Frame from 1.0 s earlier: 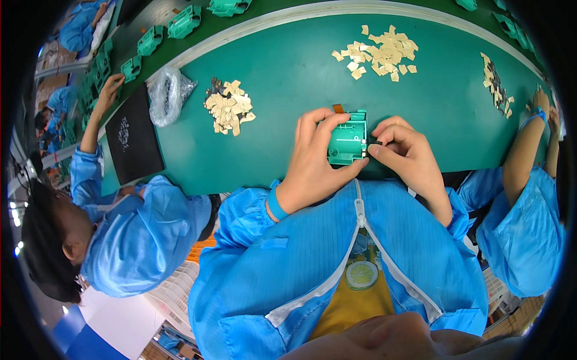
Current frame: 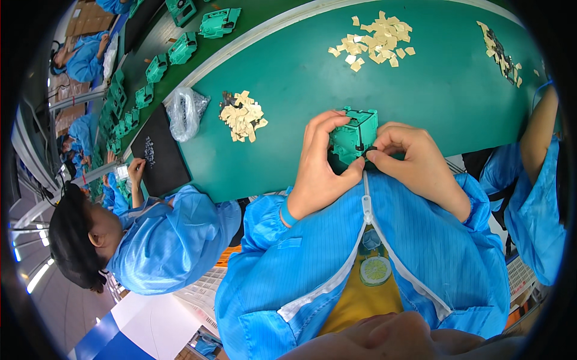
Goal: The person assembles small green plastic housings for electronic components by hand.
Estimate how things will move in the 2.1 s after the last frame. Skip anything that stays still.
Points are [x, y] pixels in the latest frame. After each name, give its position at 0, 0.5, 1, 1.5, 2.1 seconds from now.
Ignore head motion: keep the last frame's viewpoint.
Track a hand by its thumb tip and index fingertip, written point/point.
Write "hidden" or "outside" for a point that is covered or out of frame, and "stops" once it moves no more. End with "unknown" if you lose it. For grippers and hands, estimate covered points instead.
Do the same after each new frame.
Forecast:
green plastic housing: [355, 136] [354, 135] [354, 133] [359, 119] outside
left hand: [357, 162]/[346, 119] [357, 161]/[345, 118] [355, 160]/[346, 118] [363, 149]/[345, 100] [347, 123]/[330, 97]
right hand: [372, 155]/[378, 155] [372, 155]/[378, 154] [373, 147]/[386, 134] [379, 114]/[385, 105] [431, 1]/outside

